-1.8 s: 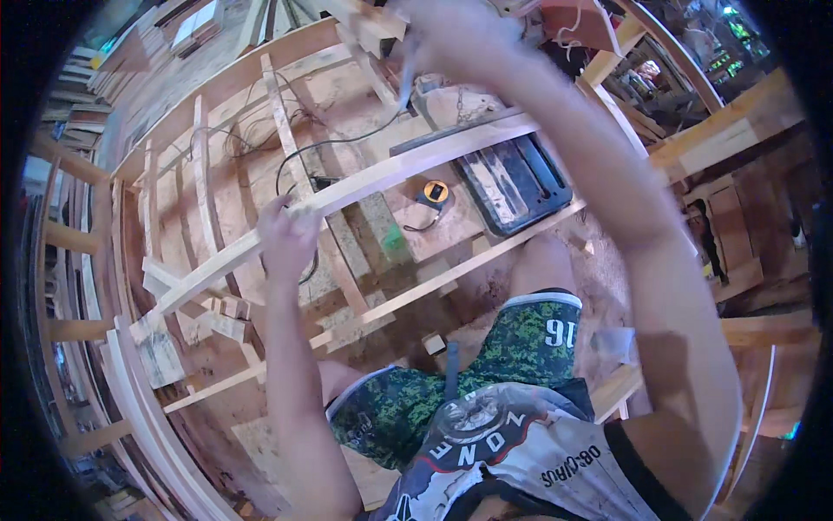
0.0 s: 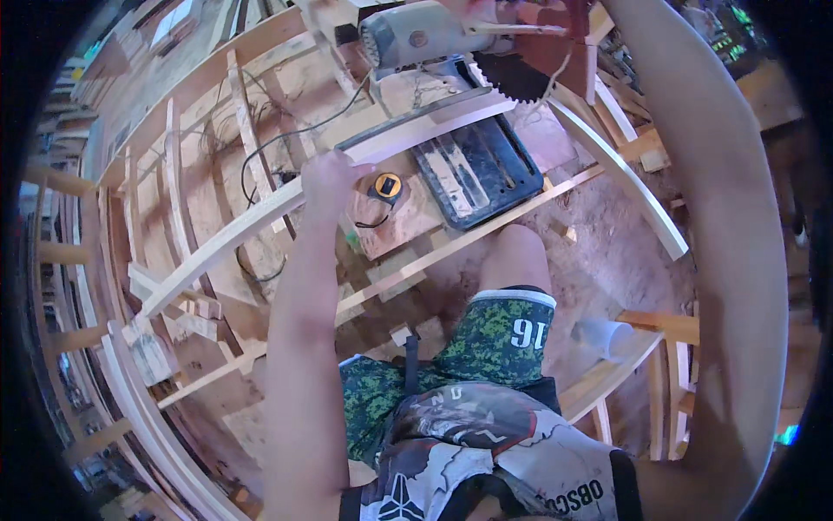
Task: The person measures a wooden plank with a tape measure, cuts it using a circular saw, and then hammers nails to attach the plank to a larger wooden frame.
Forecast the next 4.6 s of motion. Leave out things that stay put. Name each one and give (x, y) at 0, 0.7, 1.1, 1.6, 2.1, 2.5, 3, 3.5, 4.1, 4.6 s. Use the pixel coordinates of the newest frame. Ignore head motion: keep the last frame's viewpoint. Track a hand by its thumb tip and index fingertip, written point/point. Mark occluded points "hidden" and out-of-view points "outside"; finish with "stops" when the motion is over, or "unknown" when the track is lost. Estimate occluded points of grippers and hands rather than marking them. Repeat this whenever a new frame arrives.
right hand: outside outside outside outside outside outside/(465, 1) outside/(482, 5) outside/(476, 4) stops

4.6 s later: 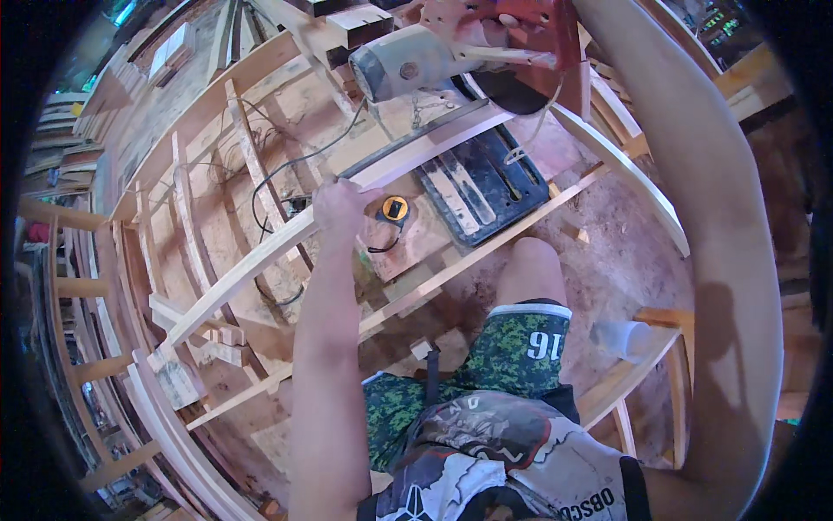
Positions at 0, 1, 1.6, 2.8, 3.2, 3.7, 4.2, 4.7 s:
long pale wooden plank: (332, 206) (332, 204) (331, 208) (311, 212) stops
red and grey circular saw: (482, 55) (483, 58) (487, 61) (468, 67) (457, 28) (444, 17) (435, 13) (435, 13)
grey pen: hidden hidden hidden (533, 109) outside (590, 81) (499, 433) (470, 442)
left hand: (381, 192)/(352, 191) (378, 191)/(351, 192) (380, 188)/(352, 185) (339, 187)/(317, 187) (402, 378)/(396, 365) outside (472, 517)/(466, 514) outside/(457, 508)
right hand: (464, 4)/(457, 14) (470, 12)/(464, 20) (482, 22)/(473, 24) (528, 83)/(549, 70) outside (468, 61)/(441, 61) (486, 498)/(475, 474) (489, 497)/(478, 499)

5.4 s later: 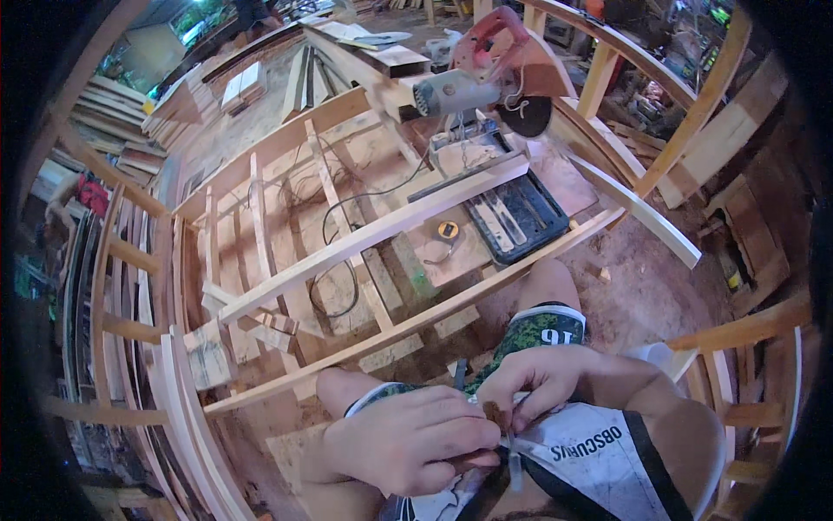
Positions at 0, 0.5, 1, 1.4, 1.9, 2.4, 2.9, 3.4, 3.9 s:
long pale wooden plank: (375, 232) (364, 238) (324, 269) (255, 349) (289, 430) (233, 516) outside (252, 496) (287, 470)
claw hammer: hidden hidden hidden hidden (379, 203) hidden outside (201, 2) (97, 272)
left hand: (467, 452)/(487, 418) (319, 239)/(332, 240) (298, 267)/(299, 267) (236, 338)/(237, 341) (261, 419)/(271, 426) (206, 504)/(214, 512) (229, 520)/outside (253, 511)/(244, 504) (274, 489)/(270, 487)
right hand: (517, 425)/(507, 422) (511, 332)/(509, 318) (532, 281)/(535, 272) (522, 312)/(527, 307) (390, 164)/(369, 194) unknown

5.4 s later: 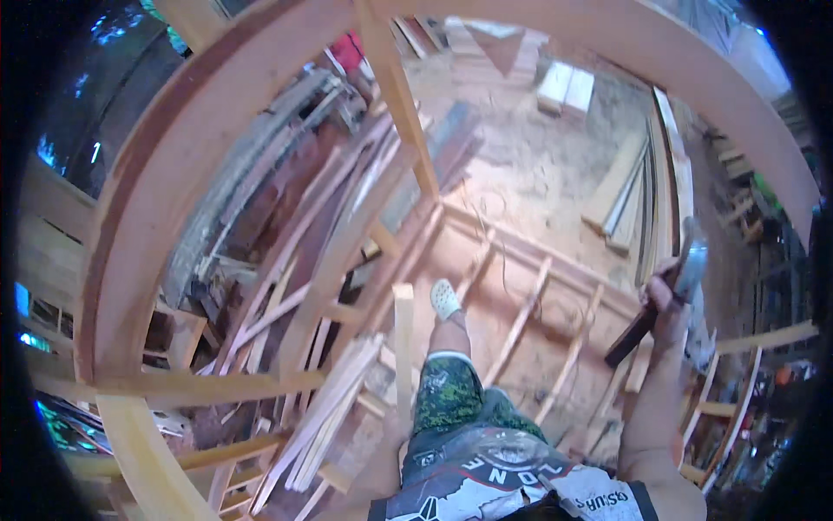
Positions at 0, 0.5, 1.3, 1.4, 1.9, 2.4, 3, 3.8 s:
long pale wooden plank: (404, 371) (378, 296) (401, 214) (416, 195) (385, 174) (383, 174) (350, 128) outside
claw hammer: (661, 297) (613, 7) (585, 8) outside outside outside outside outside
left hand: (412, 410)/(408, 407) (388, 323)/(387, 316) (391, 244)/(380, 228) (400, 222)/(388, 208) (367, 207)/(358, 189) (361, 210)/(348, 188) (288, 252)/(276, 247) (332, 314)/(310, 327)
right hand: (652, 275)/(662, 263) outside outside outside outside outside outside outside

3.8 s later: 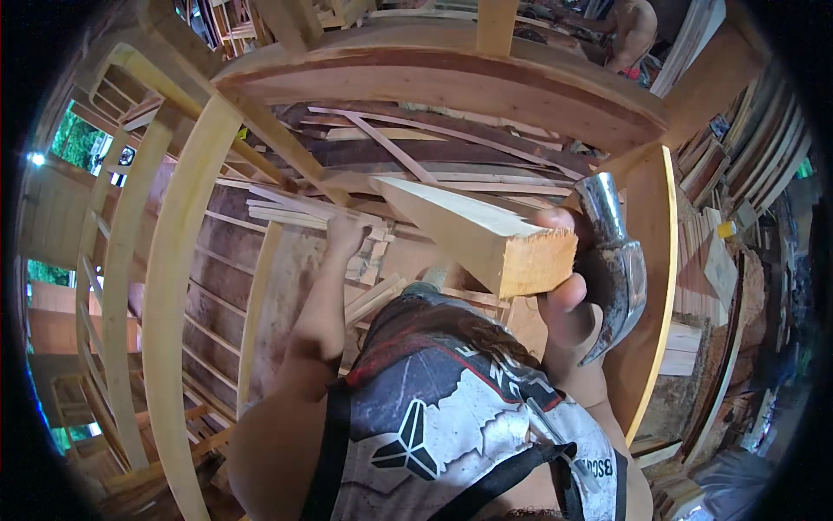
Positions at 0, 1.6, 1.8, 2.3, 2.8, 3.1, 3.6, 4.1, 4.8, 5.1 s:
long pale wooden plank: (449, 228) (360, 302) (338, 285) (400, 215) (394, 231) (417, 215) (460, 216) (482, 174) (453, 157) (422, 149)
claw hammer: (601, 267) (651, 282) (656, 275) (607, 289) (554, 316) (561, 330) (556, 314) (550, 253) (547, 275) (553, 294)
left hand: (370, 225)/(358, 211) (349, 284)/(354, 274) (349, 272)/(351, 263) (366, 270)/(365, 249) (377, 238)/(375, 228) (388, 222)/(396, 209) (368, 178)/(375, 173) (385, 151)/(390, 143) (415, 156)/(423, 137) (442, 168)/(442, 155)
right hand: (570, 303)/(540, 208) (682, 249)/(681, 244) (678, 238)/(682, 233) (630, 262)/(636, 246) (578, 305)/(599, 277) (600, 331)/(610, 290) (595, 314)/(607, 292) (599, 229)/(594, 230) (590, 249)/(587, 249) (585, 275)/(574, 272)

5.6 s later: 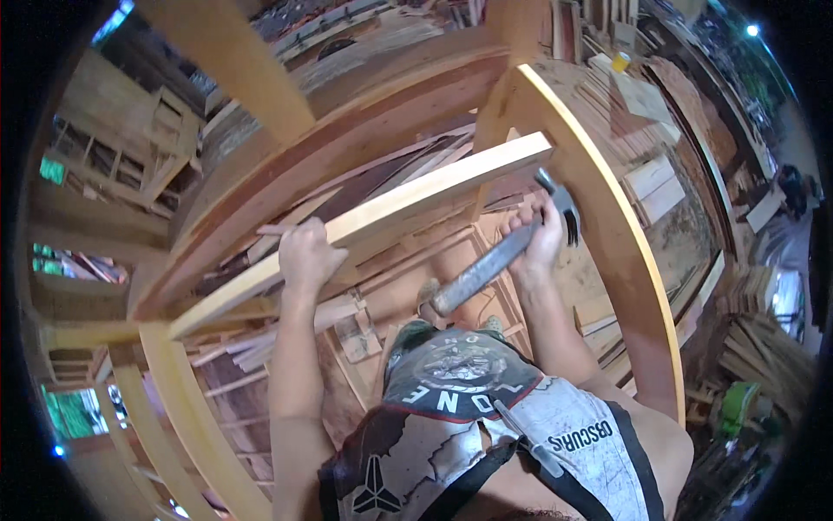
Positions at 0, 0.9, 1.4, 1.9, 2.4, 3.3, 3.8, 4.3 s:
long pale wooden plank: (364, 219) (349, 197) (333, 195) (296, 217) (307, 206) (290, 205) (326, 198) (327, 192)
claw hammer: (510, 245) (479, 190) (480, 173) (478, 152) (484, 151) (485, 144) (475, 164) (481, 175)
left hand: (339, 244)/(325, 236) (335, 227)/(312, 221) (330, 213)/(311, 209) (298, 214)/(287, 212) (198, 303)/(195, 279) (183, 311)/(183, 284) (184, 285)/(186, 251) (211, 257)/(219, 221)
right hand: (548, 196)/(536, 204) (513, 166)/(504, 176) (506, 138)/(498, 145) (494, 115)/(489, 116) (502, 112)/(496, 124) (502, 107)/(497, 118) (487, 123)/(486, 132) (507, 137)/(500, 146)

